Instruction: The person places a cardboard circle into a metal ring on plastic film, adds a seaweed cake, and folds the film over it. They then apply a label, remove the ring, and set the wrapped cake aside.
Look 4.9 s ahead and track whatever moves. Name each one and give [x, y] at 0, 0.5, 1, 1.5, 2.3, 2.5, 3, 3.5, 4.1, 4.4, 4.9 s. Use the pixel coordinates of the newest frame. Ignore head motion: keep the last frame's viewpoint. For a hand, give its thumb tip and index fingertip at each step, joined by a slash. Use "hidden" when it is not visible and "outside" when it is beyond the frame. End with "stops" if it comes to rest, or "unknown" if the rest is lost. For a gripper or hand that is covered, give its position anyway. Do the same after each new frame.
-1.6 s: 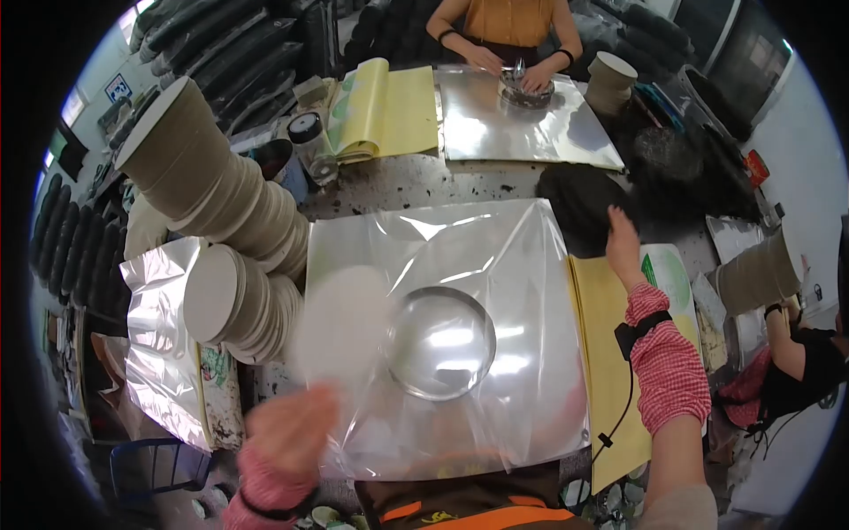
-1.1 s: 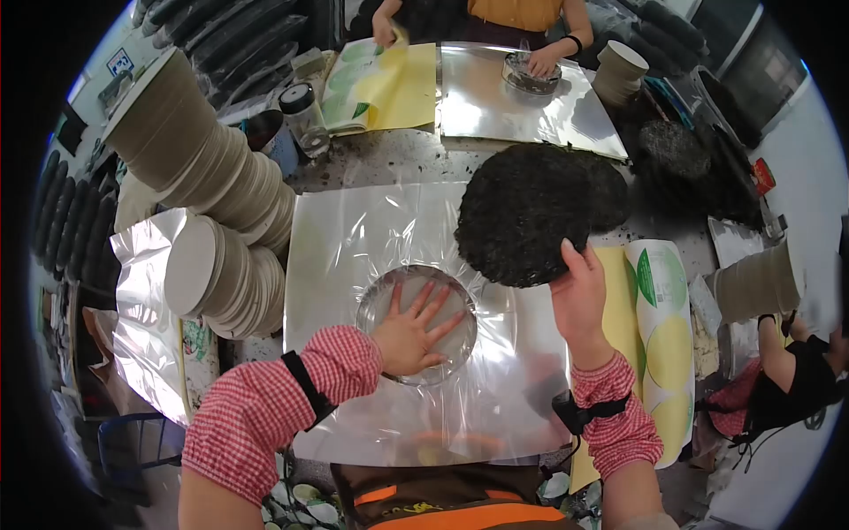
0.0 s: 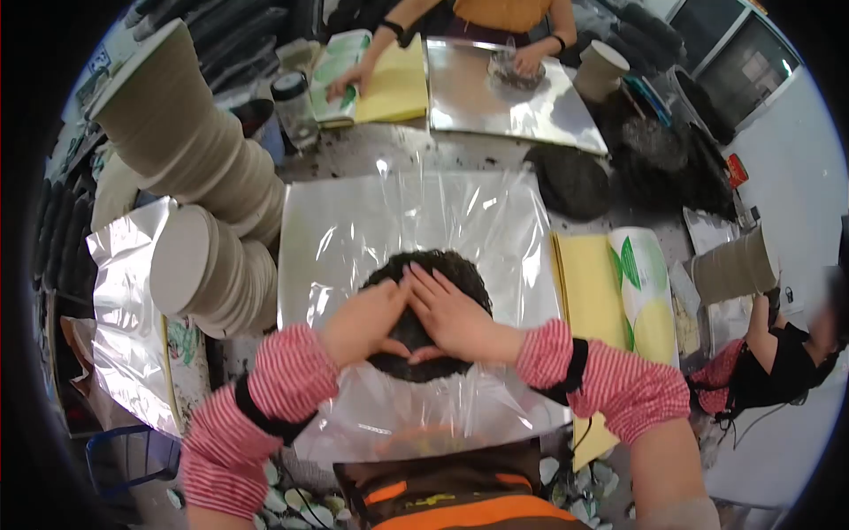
clear plastic film sheet: [424, 315] [424, 315] [424, 315] [446, 308] [444, 291] [427, 320] stops
round green and white label: [641, 260] [641, 260] [641, 260] [641, 260] [641, 260] [641, 260] [641, 260] [641, 260] [644, 260] [644, 256] [432, 322]
left hand: [397, 349]/[406, 289] [411, 338]/[410, 323] [281, 345]/[266, 319] [414, 380]/[399, 339] [452, 328]/[436, 279] [444, 325]/[408, 274] [449, 362]/[447, 299] [460, 352]/[442, 294] [454, 348]/[440, 293] [455, 348]/[442, 293] [454, 356]/[454, 315]
right hand: [410, 363]/[405, 281] [424, 343]/[434, 327] [537, 327]/[560, 299] [482, 383]/[510, 299] [507, 280]/[499, 262] [456, 304]/[433, 286] [445, 321]/[451, 305] [462, 303]/[461, 299] [622, 278]/[631, 267] [654, 256]/[655, 257] [440, 379]/[451, 311]

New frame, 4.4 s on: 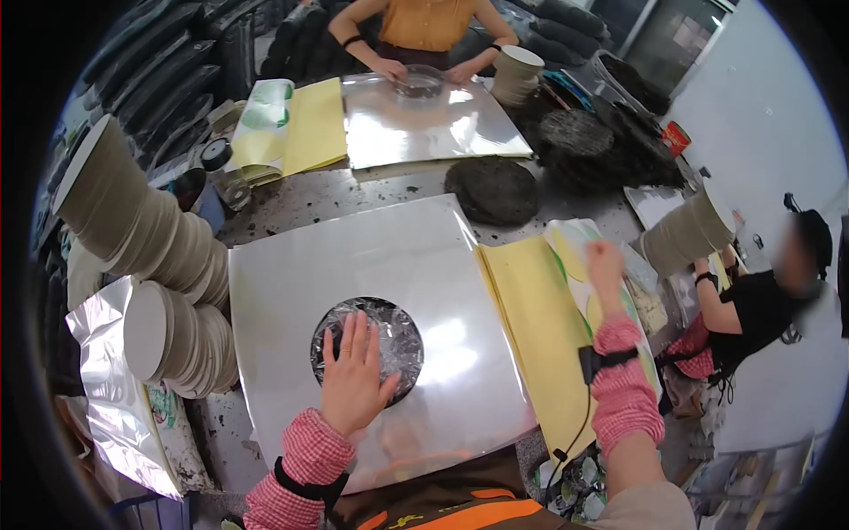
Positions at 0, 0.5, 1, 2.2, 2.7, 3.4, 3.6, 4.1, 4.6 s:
metal ring: [367, 352] [367, 352] [367, 352] [354, 411] [362, 404] [357, 337] stops
cardboard circle: [145, 330] [145, 330] [145, 330] [145, 330] [145, 330] [145, 330] [146, 326] [253, 325] [361, 338]
dark round seaweed cake: hidden hidden hidden hidden [484, 193] [484, 193] [484, 193] [488, 190] [440, 187]
round green and white label: [581, 248] [357, 357] [352, 357] hidden hidden hidden hidden hidden hidden
left hand: [395, 377]/[371, 327] [396, 384]/[389, 346] [305, 368]/[297, 344] [294, 485]/[287, 479] [296, 491]/[288, 480] [201, 402]/[197, 378] [165, 355]/[151, 330] [269, 381]/[269, 372] [395, 362]/[395, 315]
right hand: [592, 244]/[594, 245] [383, 408]/[379, 343] [342, 390]/[323, 338] [399, 466]/[383, 418] [400, 445]/[405, 428] [430, 450]/[412, 418] [482, 444]/[476, 442] [482, 222]/[485, 195] [482, 205]/[476, 189]

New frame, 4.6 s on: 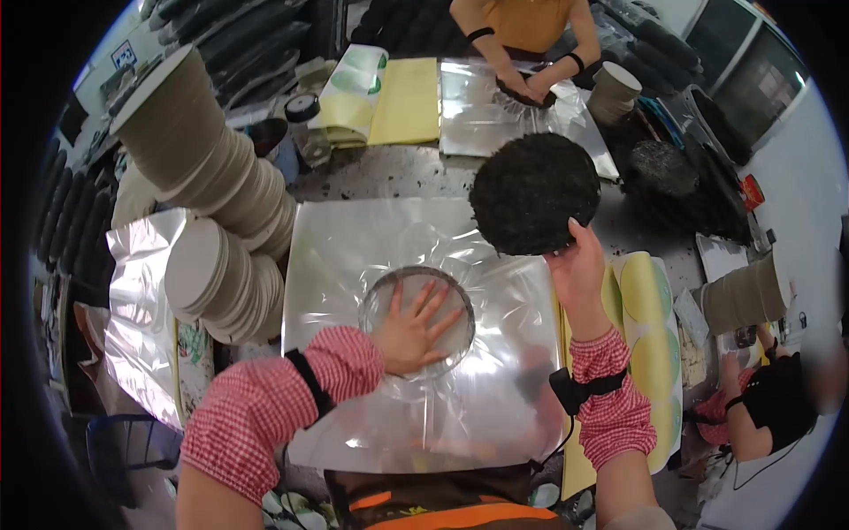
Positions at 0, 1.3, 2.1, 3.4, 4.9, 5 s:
clear plastic film sheet: [422, 331] [415, 332] [415, 332] [409, 303] [413, 327] [413, 327]
dark round seaweed cake: [535, 193] [423, 321] [412, 316] [411, 328] stops
yellow label backing sheet: [647, 344] [647, 344] [647, 344] [647, 344] [646, 345] [630, 342]
left hand: [446, 355]/[459, 309] [392, 349]/[401, 304] [452, 355]/[438, 358] [394, 341]/[368, 291] [424, 341]/[425, 300] [423, 340]/[424, 299]
right hand: [573, 222]/[569, 204] [403, 359]/[406, 291] [441, 279]/[449, 245] [412, 334]/[406, 300] [669, 346]/[679, 361] [640, 354]/[652, 366]

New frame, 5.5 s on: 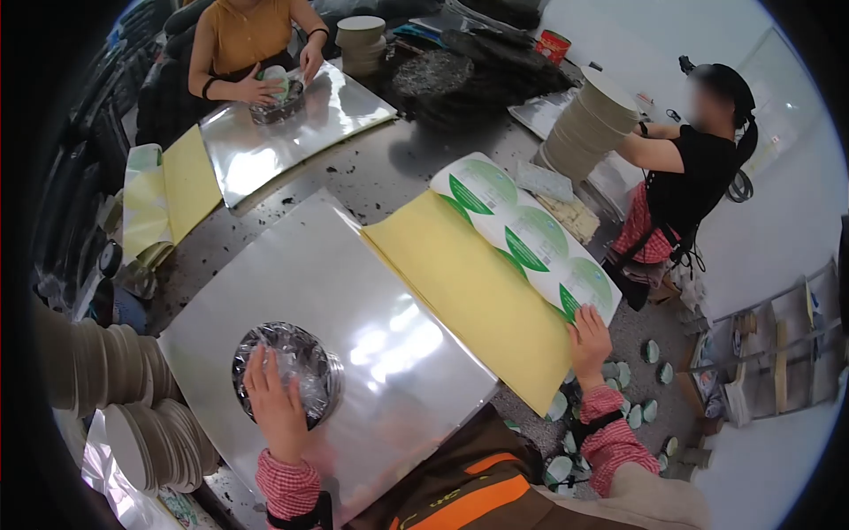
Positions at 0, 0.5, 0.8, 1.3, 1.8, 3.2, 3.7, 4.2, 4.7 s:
metal ring: [287, 376] [287, 376] [287, 376] [287, 376] [350, 372] [331, 446] [291, 369] stops
clear plastic film sheet: hidden hidden hidden hidden hidden [302, 381] [309, 373] [311, 364] [311, 364]
round green and white label: [585, 291] [691, 224] [282, 375] [275, 383] [277, 381] hidden hidden hidden hidden
left hand: [290, 380]/[271, 352] [293, 383]/[272, 346] [310, 388]/[287, 354] [245, 411]/[230, 384] [325, 418]/[288, 379] outside/[305, 523] [304, 508]/[296, 510] [188, 491]/[170, 471] [155, 493]/[134, 470]
right hand: [574, 322]/[579, 310] [674, 240]/[665, 234] [332, 412]/[293, 352] [275, 412]/[239, 369] [284, 385]/[261, 335] [386, 468]/[371, 451] [353, 424]/[329, 387] [419, 299]/[411, 276] [470, 91]/[460, 60]

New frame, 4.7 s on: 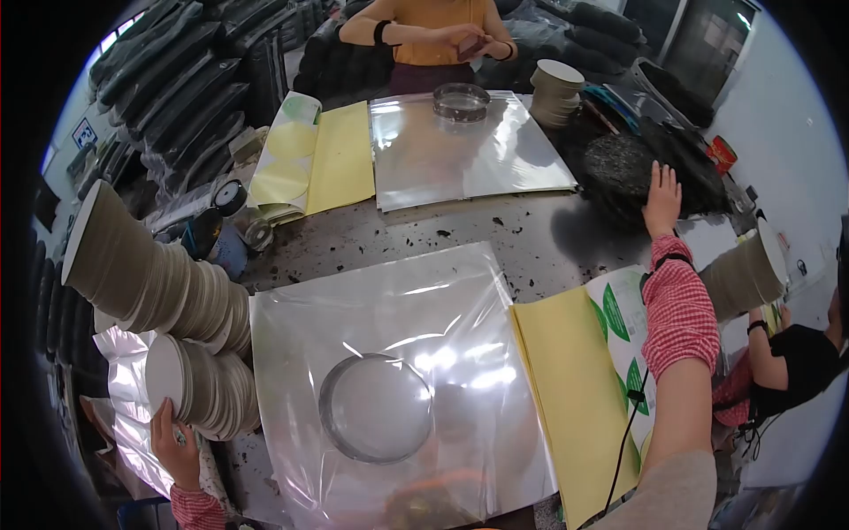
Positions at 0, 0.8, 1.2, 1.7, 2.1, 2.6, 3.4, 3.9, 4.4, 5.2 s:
clear plastic film sheet: [395, 397] [395, 397] [395, 397] [390, 409] [385, 407] [385, 407] [385, 407] [385, 407] [385, 407] [372, 398]
cardboard circle: [165, 378] [164, 376] [161, 386] [376, 406] hidden hidden hidden hidden hidden hidden
dark round seaweed cake: hidden [537, 197] [481, 241] [456, 255] [392, 356] [375, 403] [385, 402] [376, 408] [380, 417] [380, 417]
pile of dark seaweed cakes: [637, 175] [620, 188] [602, 201] [586, 208] stops
left hand: [174, 427]/[164, 400] [173, 427]/[163, 398] [177, 441]/[169, 421] [402, 434]/[403, 388] [362, 403]/[364, 363] [336, 409]/[326, 382] [357, 437]/[357, 370] [362, 454]/[357, 443] [256, 439]/[256, 422] [380, 445]/[336, 390]
right hand: [654, 199]/[655, 162] [586, 237]/[586, 200] [530, 265]/[531, 233] [480, 289]/[474, 267] [413, 433]/[386, 403] [379, 415]/[374, 405] [375, 447]/[362, 376] [395, 445]/[408, 435] [564, 372]/[571, 342] [396, 421]/[372, 408]

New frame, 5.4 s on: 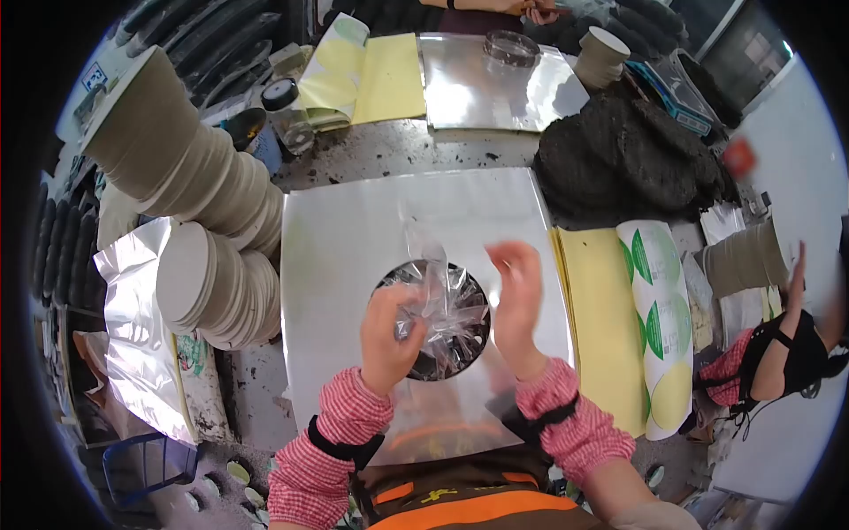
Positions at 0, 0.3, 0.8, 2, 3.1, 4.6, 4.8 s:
metal ring: [430, 319] [430, 319] [430, 319] [430, 319] [413, 400] [418, 318] [420, 316]
round green and white label: [667, 327] [667, 327] [667, 327] [430, 317] hidden hidden hidden
left hand: [428, 320]/[409, 287] [436, 322]/[427, 308] [449, 338]/[439, 283] [454, 342]/[452, 303] [371, 413]/[360, 385] [341, 434]/[337, 424] [255, 379]/[252, 356]
right hand: [486, 284]/[482, 250] [457, 300]/[445, 310] [586, 318]/[590, 304] [438, 375]/[452, 302] [405, 394]/[392, 371] [447, 395]/[462, 345] [495, 475]/[483, 459]

